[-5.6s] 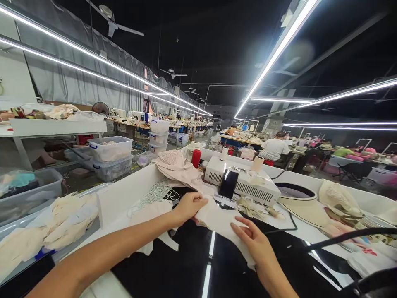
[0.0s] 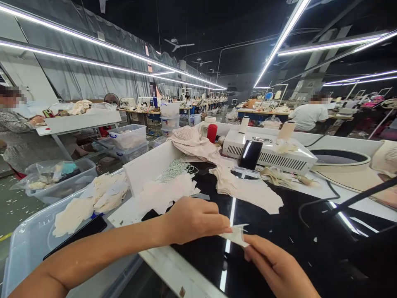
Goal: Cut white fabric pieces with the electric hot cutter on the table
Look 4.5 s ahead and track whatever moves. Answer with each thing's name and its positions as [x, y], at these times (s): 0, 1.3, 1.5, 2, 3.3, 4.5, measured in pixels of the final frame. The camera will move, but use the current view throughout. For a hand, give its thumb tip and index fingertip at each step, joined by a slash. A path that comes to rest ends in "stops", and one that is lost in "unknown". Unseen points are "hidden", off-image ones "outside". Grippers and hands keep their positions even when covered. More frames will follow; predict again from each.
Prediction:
black electric hot cutter: [381, 257] outside outside [368, 280] [361, 287] [360, 282]
white fabric piece: [233, 235] [212, 241] stops
left hand: [231, 237]/[224, 235] [254, 292]/[239, 293] [255, 288]/[248, 294] [256, 288]/outside [252, 282]/[255, 293] [253, 292]/outside

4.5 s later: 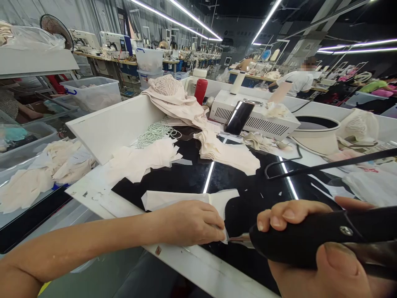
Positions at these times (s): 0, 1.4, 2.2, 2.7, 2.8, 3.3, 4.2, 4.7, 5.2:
black electric hot cutter: [338, 238] [394, 226] [389, 195] [389, 196] [384, 195] [396, 207] outside outside outside
white fabric piece: [190, 204] [192, 219] [181, 221] [181, 222] [181, 222] [182, 222] [190, 227] stops
left hand: [222, 239]/[222, 241] [213, 268]/[219, 255] [229, 235]/[235, 224] [230, 233]/[234, 224] [231, 233]/[234, 224] [230, 232]/[235, 224] [218, 224]/[224, 231] [216, 227]/[219, 238] [217, 229]/[219, 238]
right hand: [319, 230]/[341, 202] [342, 205]/[377, 189] [319, 189]/[341, 176] [318, 191]/[338, 176] [314, 189]/[334, 176] [320, 196]/[341, 183] [326, 197]/[355, 187] [322, 198]/[349, 187] [334, 217]/[354, 199]

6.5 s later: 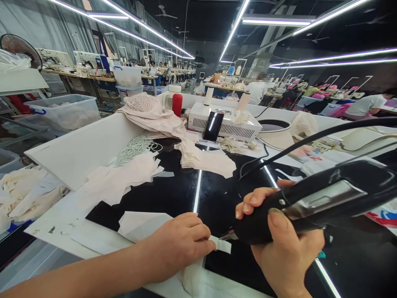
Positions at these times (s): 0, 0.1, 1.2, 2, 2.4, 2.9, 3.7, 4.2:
black electric hot cutter: [315, 204] [331, 212] [335, 225] [334, 237] [337, 245] [335, 258] [297, 212] [287, 201]
white fabric piece: [177, 244] [177, 244] [176, 243] [175, 236] [175, 235] [174, 232] stops
left hand: [204, 241]/[212, 248] [203, 240]/[212, 249] [202, 240]/[212, 248] [180, 238]/[201, 237] [186, 238]/[200, 242] outside/[213, 246] outside/[213, 249] outside/[213, 251]
right hand: [267, 201]/[283, 186] [276, 204]/[292, 188] [286, 217]/[298, 195] [280, 223]/[298, 205] [281, 231]/[302, 212] [277, 240]/[299, 218] [254, 205]/[271, 189] [246, 197]/[262, 182]

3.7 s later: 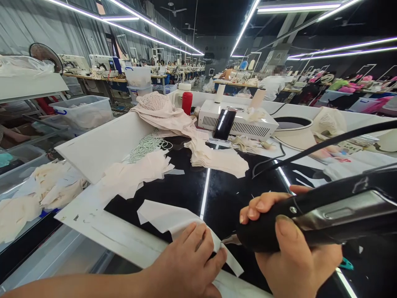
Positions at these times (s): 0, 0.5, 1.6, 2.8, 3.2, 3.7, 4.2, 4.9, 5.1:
black electric hot cutter: [323, 215] [311, 203] [288, 196] outside [383, 253] [381, 255] [377, 255] [349, 245] [336, 233]
white fabric piece: [186, 227] [186, 227] [187, 226] [199, 229] [199, 230] [196, 233] stops
left hand: outside/[224, 248] [228, 297]/[224, 250] [216, 292]/[213, 241] [212, 233]/[210, 224] [210, 234]/[208, 224] [233, 266]/[236, 265] [229, 257]/[231, 256] [217, 257]/[227, 255] [216, 256]/[229, 257]
right hand: [272, 205]/[291, 189] [263, 197]/[280, 181] [249, 192]/[268, 178] [342, 240]/[346, 208] [321, 240]/[333, 214] [320, 241]/[330, 213] [325, 243]/[335, 213] [318, 237]/[330, 206] [307, 223]/[318, 200]

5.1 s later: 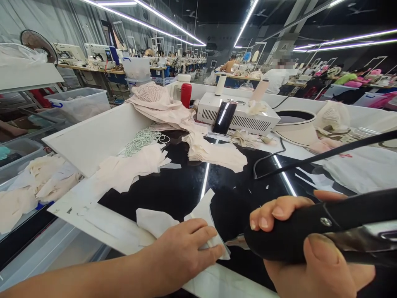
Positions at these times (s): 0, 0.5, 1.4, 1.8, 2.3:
black electric hot cutter: [335, 230] [323, 220] [309, 209] [298, 197] [296, 192]
left hand: [210, 249]/[223, 249] [207, 244]/[221, 248] [213, 257]/[214, 237] [213, 262]/[213, 237] [216, 259]/[209, 230]
right hand: [304, 220]/[317, 195] [289, 209]/[305, 189] [274, 198]/[294, 181] [258, 189]/[281, 174] [255, 188]/[274, 172]

